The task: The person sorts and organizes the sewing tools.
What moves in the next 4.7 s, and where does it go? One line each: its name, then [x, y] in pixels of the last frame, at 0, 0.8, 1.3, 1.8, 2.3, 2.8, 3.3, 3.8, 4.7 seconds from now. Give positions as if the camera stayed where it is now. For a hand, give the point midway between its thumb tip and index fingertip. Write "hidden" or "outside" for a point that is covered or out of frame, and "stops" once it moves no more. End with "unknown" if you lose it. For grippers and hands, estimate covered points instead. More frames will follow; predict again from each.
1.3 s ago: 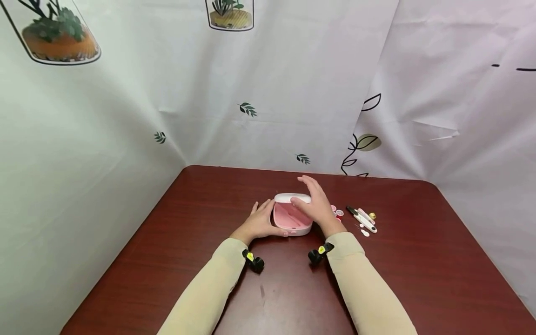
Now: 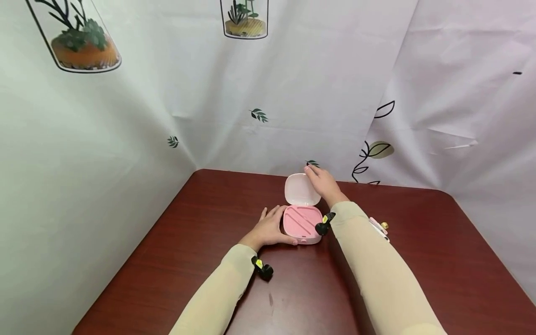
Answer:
pink insert tray: [301, 221] [301, 221] [301, 221] [301, 221] [298, 222] [297, 222] [300, 217] [312, 206] [343, 194]
right hand: [305, 166] [305, 167] [315, 159] [304, 185] [298, 218] [300, 224] [302, 216] [315, 207] [347, 194]

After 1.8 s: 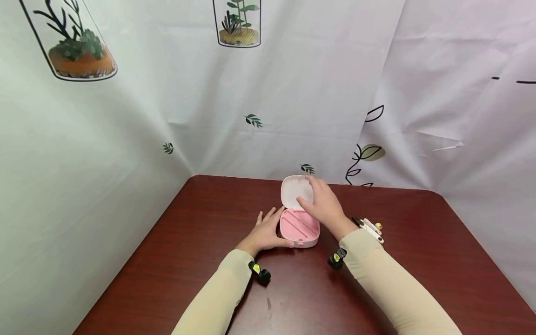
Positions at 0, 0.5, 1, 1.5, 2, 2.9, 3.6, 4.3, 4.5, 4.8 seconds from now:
pink insert tray: [299, 225] [294, 224] [293, 225] [296, 219] [307, 209] [337, 195] [340, 195] [340, 201] stops
right hand: [299, 188] [293, 220] [295, 226] [298, 219] [310, 209] [341, 195] [342, 195] [342, 200] stops

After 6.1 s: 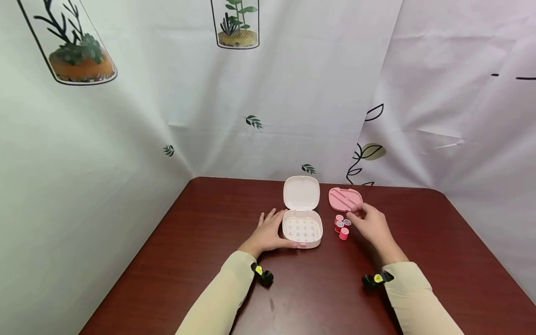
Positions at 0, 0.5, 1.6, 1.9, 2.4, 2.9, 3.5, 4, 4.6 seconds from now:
bright pink thread spool: [343, 234] [344, 234] [336, 217] [321, 214] [308, 219] [302, 228] stops
right hand: [349, 215] [345, 232] [333, 216] [319, 215] [305, 220] [299, 229] [298, 232] stops

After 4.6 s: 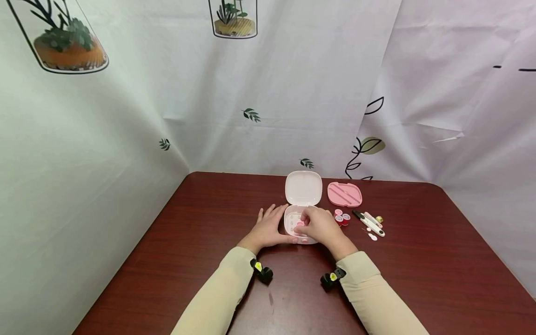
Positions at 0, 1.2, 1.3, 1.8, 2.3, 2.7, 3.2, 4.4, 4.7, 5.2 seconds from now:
dark red thread spool: [345, 220] [345, 220] [345, 220] [346, 218] [347, 211] [336, 211] [322, 216] [309, 225] stops
right hand: [297, 229] [347, 211] [347, 214] [345, 219] [346, 211] [336, 212] [321, 216] [307, 228] stops

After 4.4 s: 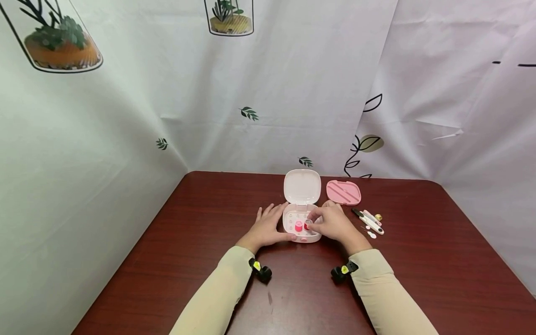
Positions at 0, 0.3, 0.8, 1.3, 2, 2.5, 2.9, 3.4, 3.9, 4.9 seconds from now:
pink thread spool: [337, 211] [337, 211] [337, 211] [337, 211] [337, 211] [337, 211] [338, 209] [328, 203] [312, 212] [307, 218]
right hand: [306, 227] [305, 228] [304, 229] [304, 229] [335, 203] [335, 211] [337, 208] [329, 201] [310, 212] [304, 218]

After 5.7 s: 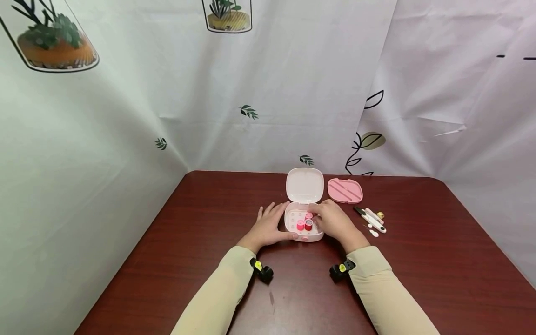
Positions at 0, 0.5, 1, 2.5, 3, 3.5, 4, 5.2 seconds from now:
red thread spool: hidden hidden [338, 218] [321, 202] [302, 209] [301, 213] [300, 216] [299, 219]
right hand: [310, 218] [319, 204] [334, 210] [318, 203] [301, 210] [298, 214] stops

